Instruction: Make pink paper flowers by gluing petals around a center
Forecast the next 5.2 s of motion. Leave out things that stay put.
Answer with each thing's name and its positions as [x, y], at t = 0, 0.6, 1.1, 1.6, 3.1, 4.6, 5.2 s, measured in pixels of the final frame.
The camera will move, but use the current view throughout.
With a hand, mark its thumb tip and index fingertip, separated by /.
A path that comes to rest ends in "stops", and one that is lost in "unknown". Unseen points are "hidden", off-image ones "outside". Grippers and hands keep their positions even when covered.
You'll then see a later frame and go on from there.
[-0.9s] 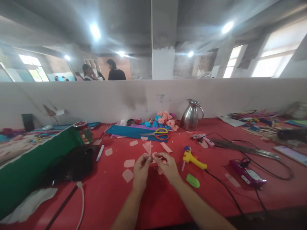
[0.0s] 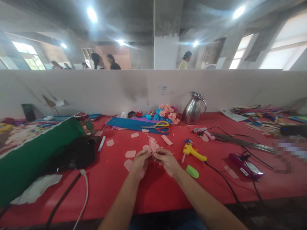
right hand: [154, 155]/[153, 154] [154, 154]/[153, 156] [154, 154]/[155, 158] [154, 154]/[151, 154] [164, 146]/[160, 148] [155, 154]/[154, 151] [154, 153]/[153, 152]

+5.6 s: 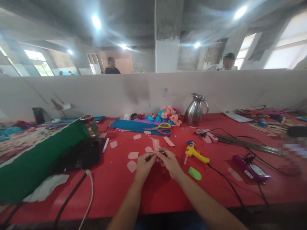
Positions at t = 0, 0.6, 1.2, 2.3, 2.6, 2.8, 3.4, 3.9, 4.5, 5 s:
yellow hot glue gun: [194, 153] [194, 153] [191, 151] [182, 157] [185, 156] [189, 155] [198, 144] [191, 150] [195, 152] [195, 152]
left hand: [157, 156]/[158, 155] [157, 154]/[158, 151] [152, 152]/[151, 149] [153, 152]/[153, 150] [153, 152]/[153, 150] [153, 151]/[153, 150] [153, 152]/[152, 150] [153, 152]/[151, 150] [155, 153]/[153, 149] [155, 154]/[154, 152]

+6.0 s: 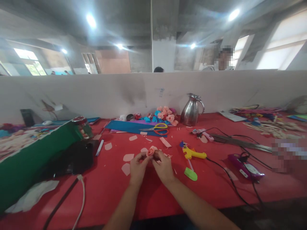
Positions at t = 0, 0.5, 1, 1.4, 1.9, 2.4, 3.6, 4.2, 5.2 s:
right hand: [152, 158]/[150, 154] [152, 157]/[151, 155] [152, 156]/[152, 155] [158, 151]/[155, 155] [158, 150]/[157, 155] [156, 154]/[156, 154] [156, 153]/[156, 153] [157, 155]/[156, 154] [155, 158]/[151, 156]

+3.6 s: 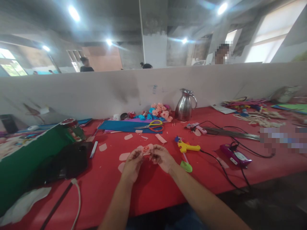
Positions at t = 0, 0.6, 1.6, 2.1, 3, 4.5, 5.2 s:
pink paper flower: [149, 149] [149, 149] [145, 148] [149, 152] [149, 154] [151, 158] [149, 157]
left hand: [144, 154]/[142, 151] [146, 154]/[145, 151] [144, 153]/[143, 152] [147, 155]/[148, 152] [147, 156]/[148, 153] [148, 156]/[148, 159] [146, 156]/[147, 158]

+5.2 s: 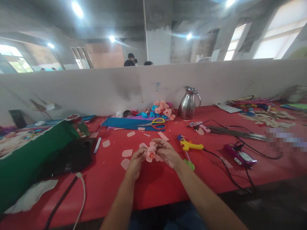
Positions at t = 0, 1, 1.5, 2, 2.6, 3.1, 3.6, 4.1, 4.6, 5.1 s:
pink paper flower: [151, 154] [153, 154] [153, 153] [151, 153] [151, 147] stops
left hand: [148, 153]/[149, 155] [149, 152]/[151, 152] [148, 152]/[150, 152] [148, 154]/[148, 150] [147, 151]/[147, 149] [150, 151]/[151, 149] [150, 153]/[151, 149] [149, 152]/[150, 148] stops
right hand: [155, 151]/[153, 142] [155, 150]/[153, 142] [154, 150]/[153, 143] [155, 149]/[153, 142] [150, 152]/[151, 148] [151, 151]/[151, 151] [150, 151]/[151, 152] [150, 152]/[151, 151] [153, 147]/[154, 149] [152, 148]/[154, 148]

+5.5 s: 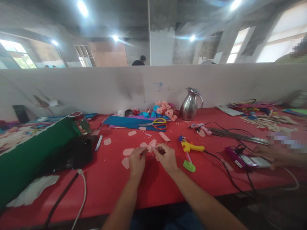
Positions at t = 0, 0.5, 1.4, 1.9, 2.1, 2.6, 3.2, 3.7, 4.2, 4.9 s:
pink paper flower: [152, 146] [151, 146] [152, 147] [152, 148] [153, 149] [152, 153] [150, 154] [149, 158] [151, 159] [150, 155]
left hand: [146, 150]/[149, 149] [145, 149]/[148, 149] [147, 150]/[150, 151] [148, 152]/[150, 154] [149, 153]/[150, 155] [150, 156]/[153, 153] [149, 153]/[151, 152] [151, 155]/[152, 154] [152, 157]/[152, 156] [150, 153]/[152, 152]

